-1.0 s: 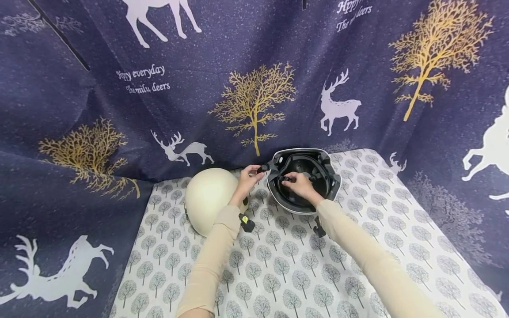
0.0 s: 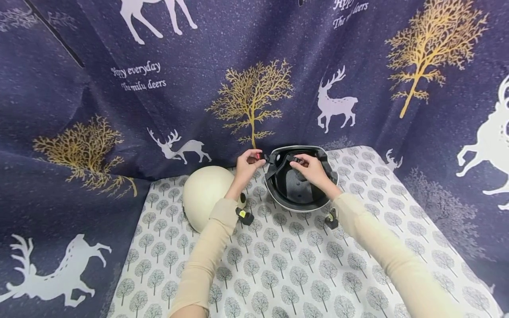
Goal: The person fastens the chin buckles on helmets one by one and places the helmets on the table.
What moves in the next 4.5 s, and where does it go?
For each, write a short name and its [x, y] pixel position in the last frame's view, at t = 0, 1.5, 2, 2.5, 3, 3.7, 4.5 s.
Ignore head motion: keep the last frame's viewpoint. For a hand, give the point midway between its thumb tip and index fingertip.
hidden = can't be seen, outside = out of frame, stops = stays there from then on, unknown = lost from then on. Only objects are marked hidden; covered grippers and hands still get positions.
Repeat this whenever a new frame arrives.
left hand: [262, 156] [280, 159] [282, 162] [284, 165] [284, 164] [283, 167] [273, 173]
right hand: [292, 160] [289, 159] [289, 161] [288, 164] [283, 162] [292, 169] [321, 169]

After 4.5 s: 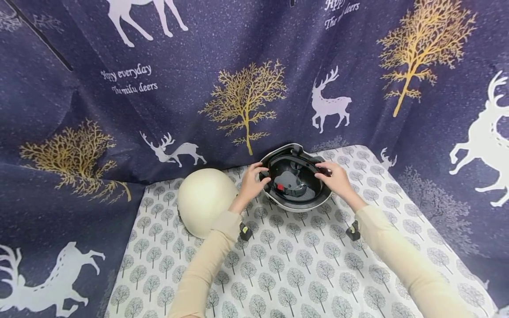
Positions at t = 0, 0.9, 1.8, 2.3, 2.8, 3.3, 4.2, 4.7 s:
white helmet with black lining: [297, 178] [296, 178] [292, 179] [288, 178] [290, 178] [290, 177] [293, 177] [287, 173]
left hand: [268, 174] [267, 174] [261, 171] [258, 168] [262, 165] [263, 163] [266, 160] [267, 156]
right hand: [316, 169] [322, 172] [319, 177] [313, 179] [319, 183] [308, 195] [302, 205] [295, 199]

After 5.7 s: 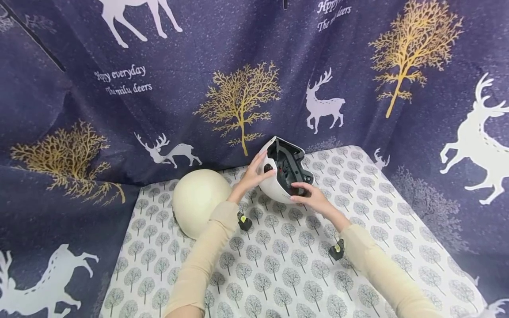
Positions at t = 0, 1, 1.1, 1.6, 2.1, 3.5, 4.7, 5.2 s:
white helmet with black lining: [282, 171] [274, 174] [274, 174] [261, 173] [264, 173] [267, 176] stops
left hand: [269, 160] [267, 164] [264, 165] [255, 160] [259, 160] [255, 166] stops
right hand: [291, 190] [275, 190] [275, 190] [268, 186] [272, 187] [283, 157] [287, 159] [281, 150]

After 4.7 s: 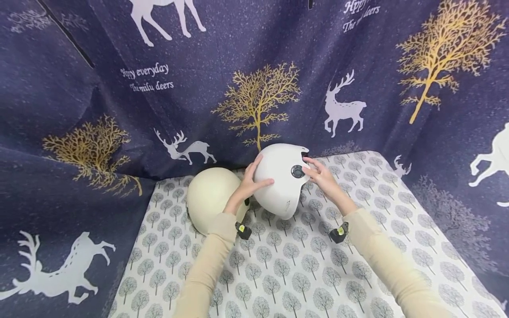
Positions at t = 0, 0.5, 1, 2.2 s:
white helmet with black lining: [280, 179] [282, 181] [285, 182] [297, 184]
left hand: [265, 167] [268, 166] [272, 168] [276, 176]
right hand: [303, 162] [298, 152] [293, 159] [314, 162]

